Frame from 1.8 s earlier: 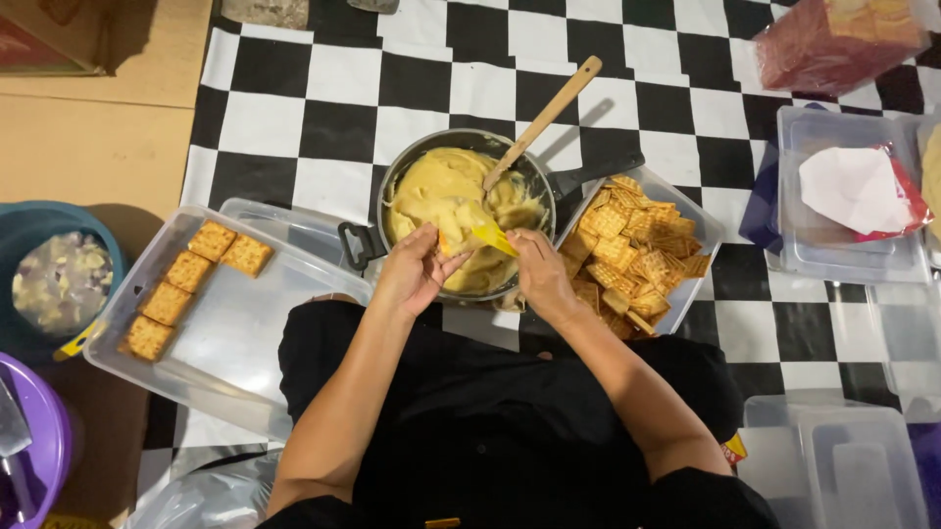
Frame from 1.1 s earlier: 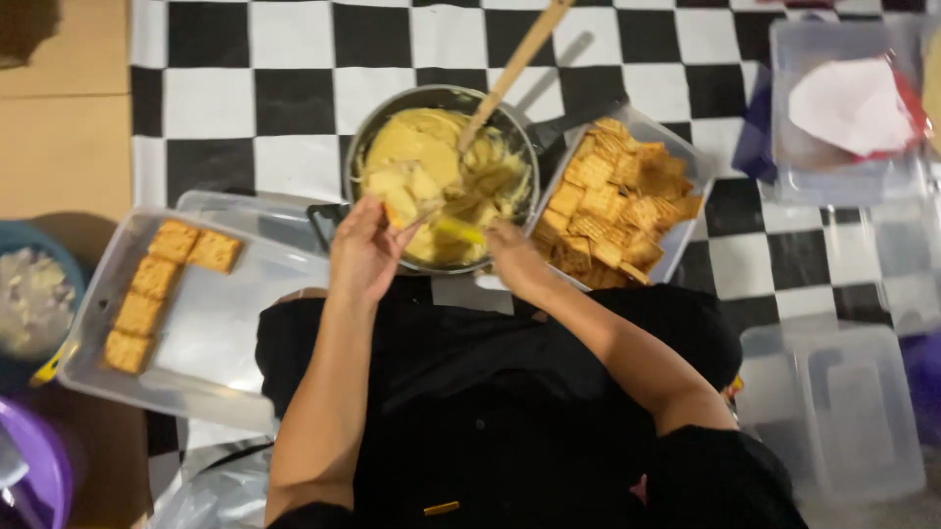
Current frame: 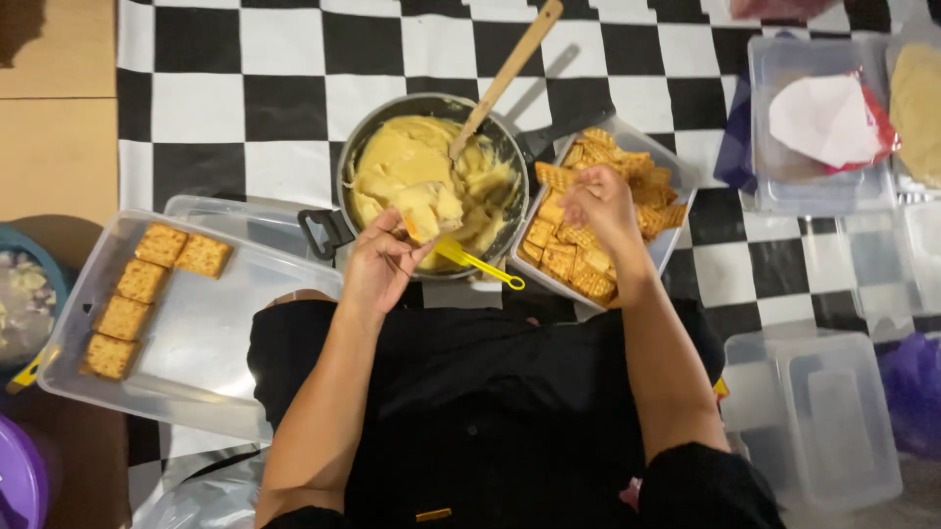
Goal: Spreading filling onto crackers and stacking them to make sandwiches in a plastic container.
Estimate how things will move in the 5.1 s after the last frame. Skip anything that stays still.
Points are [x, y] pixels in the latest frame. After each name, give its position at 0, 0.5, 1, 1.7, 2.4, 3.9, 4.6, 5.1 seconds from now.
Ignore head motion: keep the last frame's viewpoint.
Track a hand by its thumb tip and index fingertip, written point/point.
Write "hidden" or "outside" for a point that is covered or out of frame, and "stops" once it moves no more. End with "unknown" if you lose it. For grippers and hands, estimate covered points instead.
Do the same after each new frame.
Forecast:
yellow plastic spatula: [472, 260] [472, 260] [472, 260] [472, 260] [472, 260] [466, 238] [466, 228] [465, 229]
square cracker topped with filling: [426, 212] [427, 225] [444, 213] [448, 221] [444, 228] [409, 226] [413, 230] [414, 235]
square golden cracker: [556, 178] [479, 216] [456, 226] [454, 234] [451, 242] [416, 233] hidden hidden
left hand: [400, 251]/[407, 207] [359, 209]/[424, 200] [431, 234]/[429, 210] [456, 254]/[435, 218] [451, 246]/[435, 231] [428, 228]/[409, 225] [429, 236]/[407, 219] [432, 244]/[412, 220]
right hand: [572, 188]/[578, 177] [495, 218]/[506, 174] [466, 230]/[478, 206] [451, 258]/[465, 224] [454, 256]/[467, 229] [474, 251]/[483, 249] [467, 233]/[482, 241] [467, 236]/[484, 241]

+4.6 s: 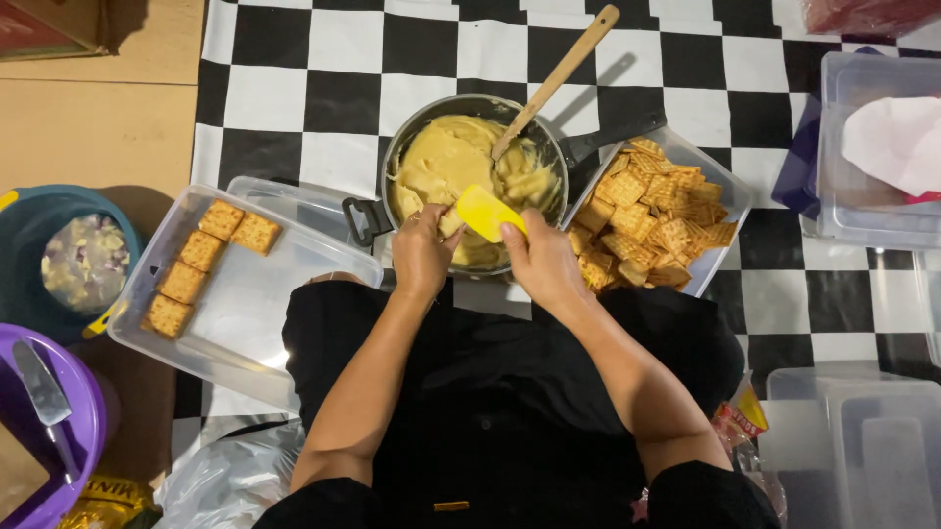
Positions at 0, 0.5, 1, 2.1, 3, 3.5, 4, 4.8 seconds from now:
yellow plastic spatula: [500, 220] [498, 222] [498, 225] [515, 217] [511, 215] [507, 217] [522, 216] [551, 208]
left hand: [465, 229]/[444, 211] [467, 236]/[449, 211] [470, 241]/[455, 214] [471, 234]/[457, 215] [469, 239]/[452, 215] [473, 237]/[459, 214] stops
right hand: [501, 227]/[516, 236] [501, 230]/[518, 237] [503, 233]/[520, 238] [520, 220]/[530, 231] [514, 222]/[526, 231] [511, 224]/[524, 236] [523, 221]/[534, 229] [550, 220]/[564, 227]

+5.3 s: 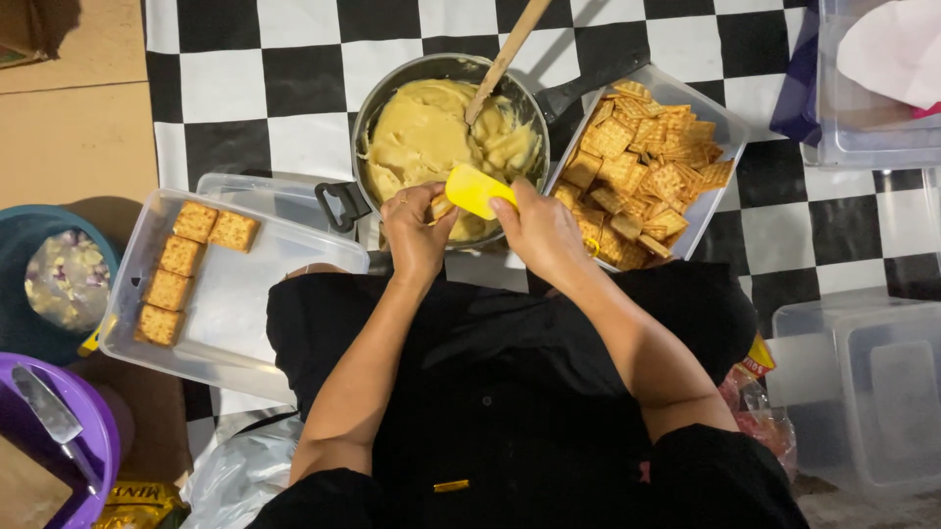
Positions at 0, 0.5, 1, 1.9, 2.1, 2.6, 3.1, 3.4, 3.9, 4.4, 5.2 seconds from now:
yellow plastic spatula: [490, 197] [538, 185] [536, 175] [494, 197] [502, 196] [537, 188] [514, 185] [492, 195] [556, 197] [497, 192] [521, 183]
square golden cracker: [443, 212] [446, 204] [436, 208] [446, 214] [451, 211] [446, 204] [449, 204] [445, 211] [422, 201] [443, 207] [451, 207]
left hand: [456, 209]/[444, 191] [464, 207]/[438, 190] [459, 215]/[435, 195] [466, 218]/[451, 197] [467, 214]/[450, 195] [460, 208]/[443, 190] [459, 211]/[444, 197] [467, 212]/[450, 195] [444, 201]/[412, 191] [459, 215]/[438, 195] [461, 211]/[444, 199]
right hand: [495, 203]/[514, 207] [539, 187]/[552, 195] [539, 187]/[556, 190] [498, 205]/[516, 213] [506, 201]/[522, 209] [537, 194]/[547, 204] [517, 194]/[532, 197] [496, 203]/[511, 205] [560, 199]/[575, 205] [499, 200]/[515, 208] [521, 190]/[539, 198]

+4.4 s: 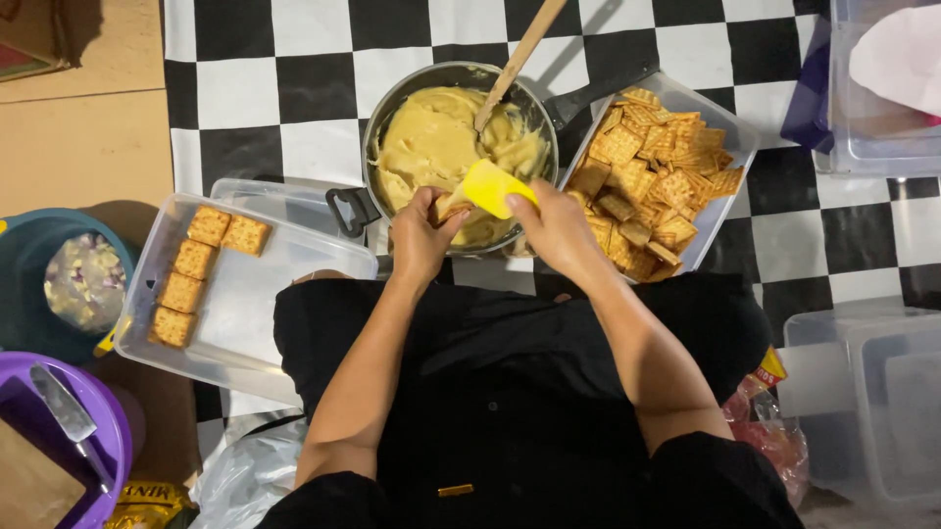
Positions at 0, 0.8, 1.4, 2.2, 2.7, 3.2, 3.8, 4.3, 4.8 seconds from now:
yellow plastic spatula: [506, 194] [532, 184] [589, 188] [572, 192] [498, 198] [520, 185] [493, 207] [546, 174] [534, 180]
square cracker topped with filling: [448, 201] [456, 202] [449, 199] [435, 201] [440, 203] [456, 220] [446, 211] [448, 196] [451, 204]
square golden cracker: [453, 209] [460, 209] [454, 206] [432, 205] [444, 210] [454, 223] [449, 217] stops
right hand: [507, 202]/[524, 210] [531, 191]/[549, 199] [589, 189]/[609, 198] [571, 196]/[588, 208] [501, 207]/[522, 210] [522, 192]/[538, 200] [497, 214]/[515, 220] [549, 183]/[564, 190] [534, 192]/[555, 197]

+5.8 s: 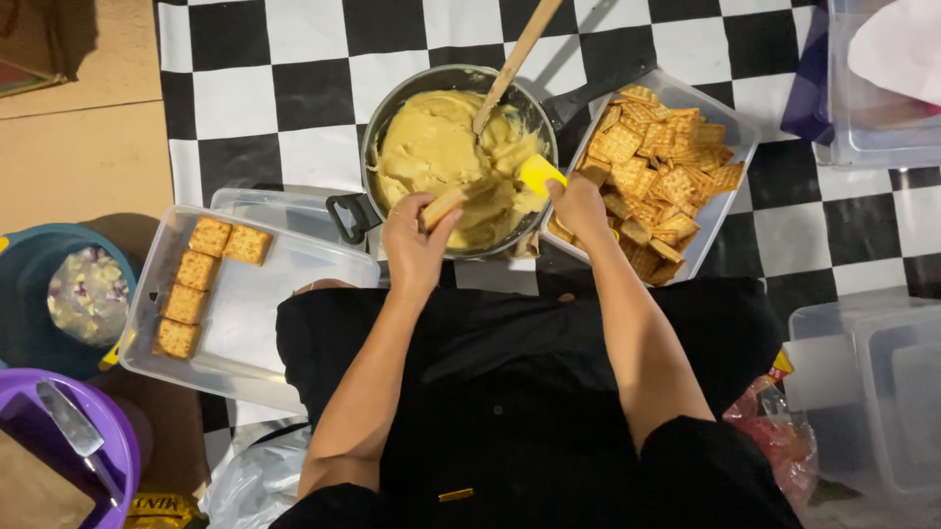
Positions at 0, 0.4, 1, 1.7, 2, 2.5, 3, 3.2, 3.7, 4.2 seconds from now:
yellow plastic spatula: [547, 178] [577, 195] [489, 205] [480, 204] [502, 181] [571, 135] [608, 139] [592, 147] [590, 150] [632, 132]
square cracker topped with filling: [440, 206] [442, 212] [443, 216] [449, 221] [448, 218] [303, 218] [196, 296] [225, 291] [224, 274] [229, 262]
square golden cracker: [444, 213] [447, 217] [446, 222] [455, 226] [456, 223] [296, 221] [195, 292] [224, 288] [223, 270] [228, 260]
left hand: [456, 208]/[438, 201] [464, 221]/[439, 203] [459, 224]/[446, 200] [467, 224]/[450, 212] [467, 222]/[451, 206] [325, 199]/[352, 178] [219, 284]/[227, 287] [245, 283]/[247, 289] [246, 268]/[250, 278] [232, 273]/[242, 274]
right hand: [549, 184]/[564, 190] [582, 195]/[598, 205] [494, 213]/[513, 217] [483, 220]/[501, 208] [505, 201]/[521, 199] [576, 151]/[591, 149] [619, 149]/[635, 163] [603, 159]/[622, 176] [599, 161]/[622, 171] [645, 150]/[658, 154]

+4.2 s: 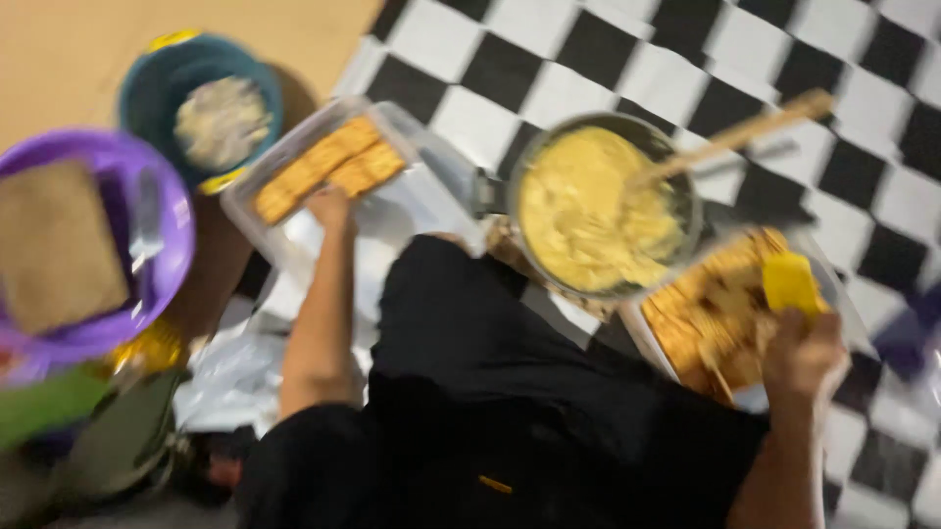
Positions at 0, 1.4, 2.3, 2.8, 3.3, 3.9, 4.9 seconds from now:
yellow plastic spatula: [793, 291] [707, 265] [638, 270] [665, 256] [618, 274] [647, 282] [595, 259]
square golden cracker: hidden [659, 330] [546, 225] [581, 245] [587, 264] [572, 242] [504, 172]
left hand: [329, 186]/[334, 191] [649, 336]/[648, 327] [538, 228]/[536, 221] [567, 234]/[570, 236] [573, 244]/[588, 240] [549, 224]/[563, 218] [475, 173]/[488, 157]
right hand: [798, 313]/[804, 322] [719, 272]/[725, 278] [654, 277]/[652, 288] [659, 269]/[649, 272] [636, 290]/[637, 272] [655, 301]/[662, 290] [597, 261]/[606, 268]

